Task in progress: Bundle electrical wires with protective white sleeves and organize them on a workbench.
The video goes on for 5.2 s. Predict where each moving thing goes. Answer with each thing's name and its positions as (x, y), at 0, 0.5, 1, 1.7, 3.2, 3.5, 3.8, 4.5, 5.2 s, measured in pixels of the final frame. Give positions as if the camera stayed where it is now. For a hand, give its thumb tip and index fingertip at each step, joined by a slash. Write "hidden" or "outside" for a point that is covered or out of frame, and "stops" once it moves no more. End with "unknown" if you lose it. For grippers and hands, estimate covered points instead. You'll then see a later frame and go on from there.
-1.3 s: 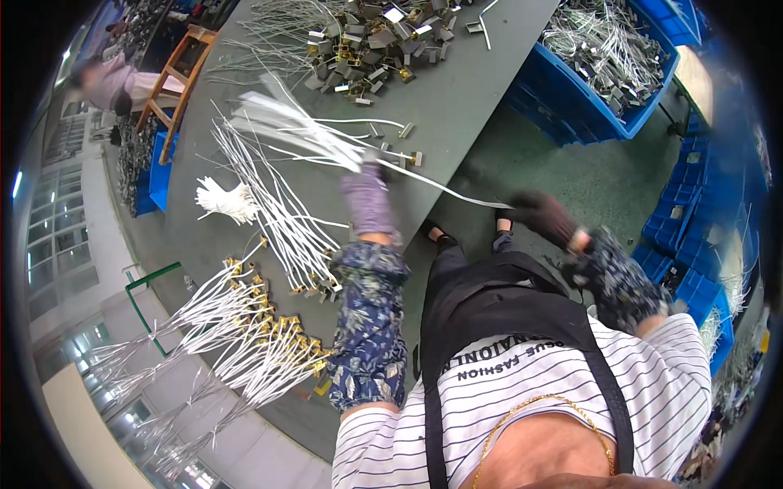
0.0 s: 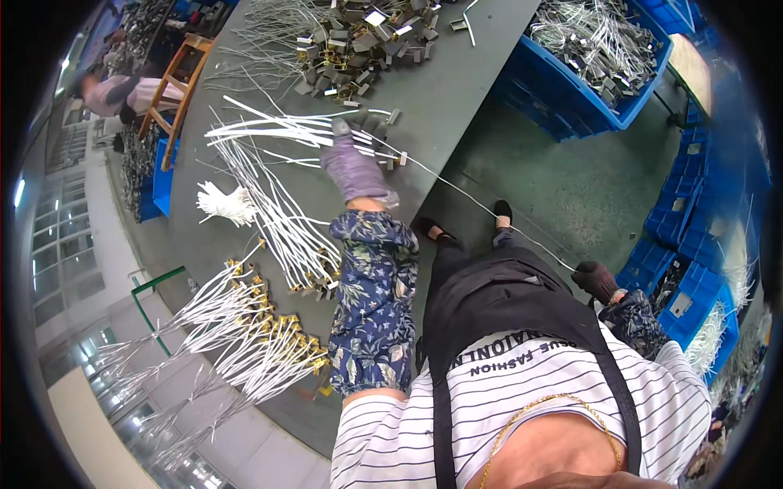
bunch of white sleeves: (291, 127) (379, 113) (339, 118) (335, 134) (253, 98) (281, 142) (276, 180) (312, 144) (337, 128)
wire with metal end block: (471, 198) (492, 201) (330, 140) hidden hidden hidden hidden hidden hidden
wire with metal end block: hidden hidden hidden (465, 24) (480, 177) (492, 167) (475, 179) (468, 201) (366, 157)
left hand: (338, 118)/(352, 119) (430, 142)/(439, 148) (380, 147)/(376, 163) (366, 143)/(388, 143) (309, 91)/(326, 84) (331, 136)/(347, 127) (315, 156)/(332, 130) (347, 140)/(358, 140) (382, 156)/(393, 165)
right hand: (575, 278)/(576, 279) (564, 258)/(566, 260) (419, 180)/(421, 152) (447, 63)/(454, 57) (583, 257)/(586, 261) (576, 253)/(579, 259) (571, 265)/(575, 268) (571, 266)/(574, 263) (454, 187)/(454, 183)

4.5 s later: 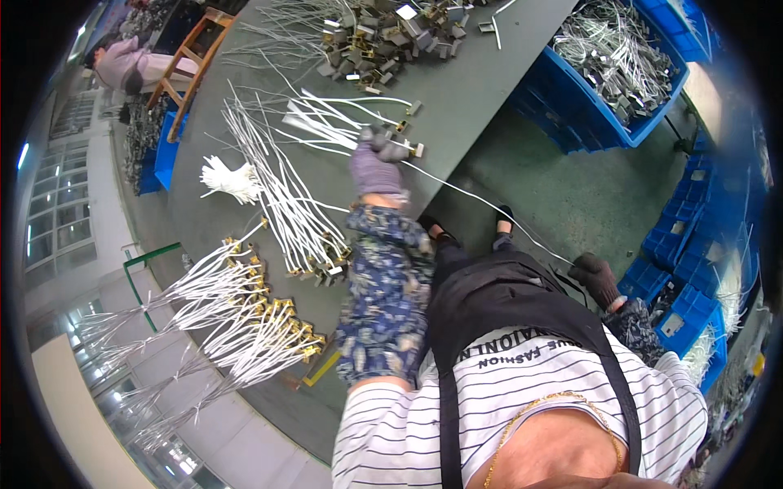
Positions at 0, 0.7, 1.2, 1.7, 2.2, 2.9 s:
bunch of white sleeves: (330, 125) (357, 112) (314, 125) (381, 92) (430, 101) (294, 81)
wire with metal end block: (480, 199) (383, 144) (346, 124) (346, 124) (346, 124) hidden
wire with metal end block: hidden hidden (353, 7) (411, 53) (493, 173) (488, 190)
left hand: (366, 125)/(376, 127) (400, 145)/(409, 155) (335, 151)/(348, 152) (424, 124)/(437, 123) (459, 120)/(470, 126) (373, 95)/(384, 101)
right hand: (572, 274)/(574, 272) (468, 183)/(468, 180) (405, 59)/(401, 22) (458, 80)/(460, 68) (542, 250)/(537, 240) (582, 277)/(584, 282)

